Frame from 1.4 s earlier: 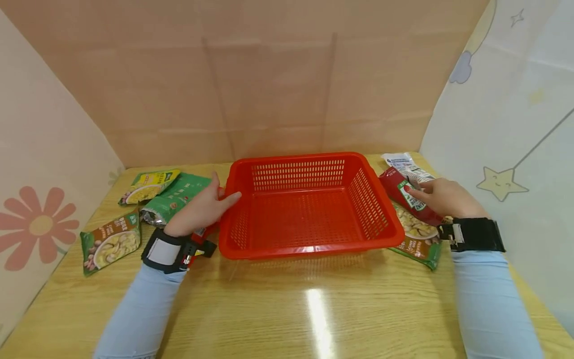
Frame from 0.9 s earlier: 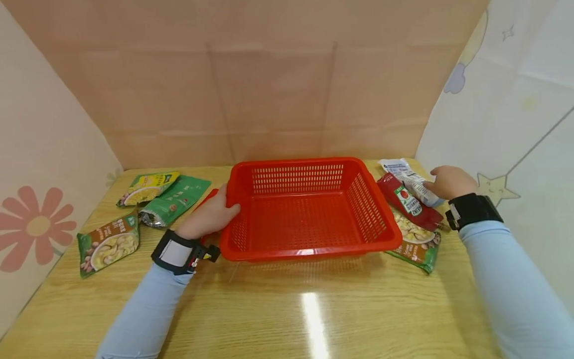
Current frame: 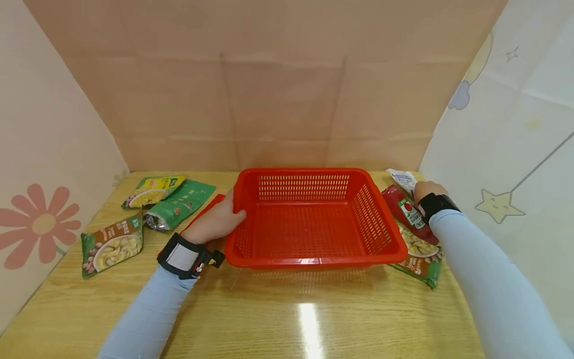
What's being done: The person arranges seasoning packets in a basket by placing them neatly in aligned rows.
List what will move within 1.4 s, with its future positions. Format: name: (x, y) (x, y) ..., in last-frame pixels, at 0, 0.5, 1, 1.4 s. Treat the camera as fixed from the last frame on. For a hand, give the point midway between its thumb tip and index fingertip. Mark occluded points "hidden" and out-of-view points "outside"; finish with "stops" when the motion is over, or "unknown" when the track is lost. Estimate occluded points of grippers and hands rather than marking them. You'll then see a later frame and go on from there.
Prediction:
white and blue salt pouch: (407, 183) (428, 170) (437, 152) (422, 149)
right hand: (427, 204) (433, 180) (429, 163) (406, 164)

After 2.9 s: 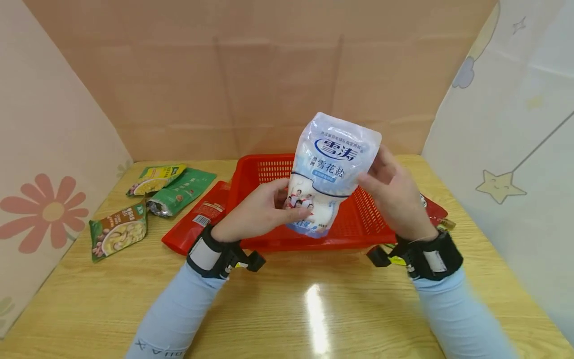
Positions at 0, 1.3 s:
left hand: (313, 204) (289, 186)
right hand: (362, 158) (327, 146)

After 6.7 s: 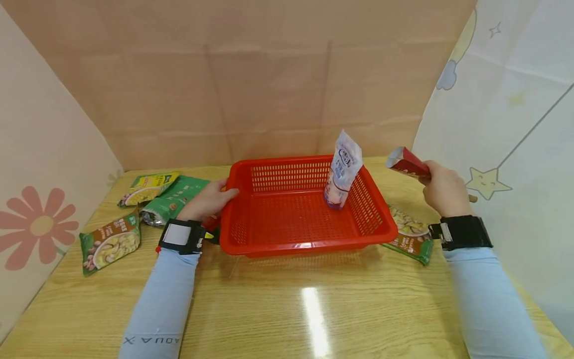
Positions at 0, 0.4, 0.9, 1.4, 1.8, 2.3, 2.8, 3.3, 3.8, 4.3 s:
Heinz ketchup pouch: (422, 171) (424, 162) (409, 166) (380, 176) (360, 187) (351, 198) (332, 180) (339, 197) (336, 197) (341, 192)
left hand: (241, 184) (233, 181) (234, 172) (286, 182) (301, 189) (322, 207) (306, 195) (310, 205) (305, 204) (286, 192)
right hand: (431, 174) (433, 162) (415, 164) (378, 174) (352, 185) (340, 199) (394, 152) (366, 184) (366, 180) (372, 172)

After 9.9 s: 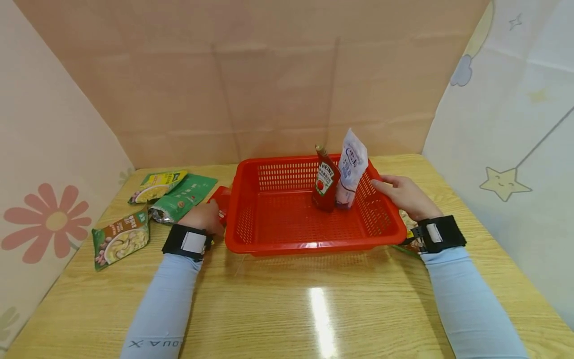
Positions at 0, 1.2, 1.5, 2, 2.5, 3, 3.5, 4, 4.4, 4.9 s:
red dried chili packet: (216, 204) (171, 160) (180, 160) (228, 166) (264, 173) (282, 159) (279, 177) (270, 181) (261, 172) (267, 166)
left hand: (219, 224) (183, 148) (198, 147) (245, 161) (275, 175) (275, 170) (281, 173) (265, 167) (245, 159) (258, 157)
right hand: (379, 181) (389, 179) (416, 164) (346, 190) (304, 219) (316, 204) (319, 195) (309, 205) (325, 197) (391, 169)

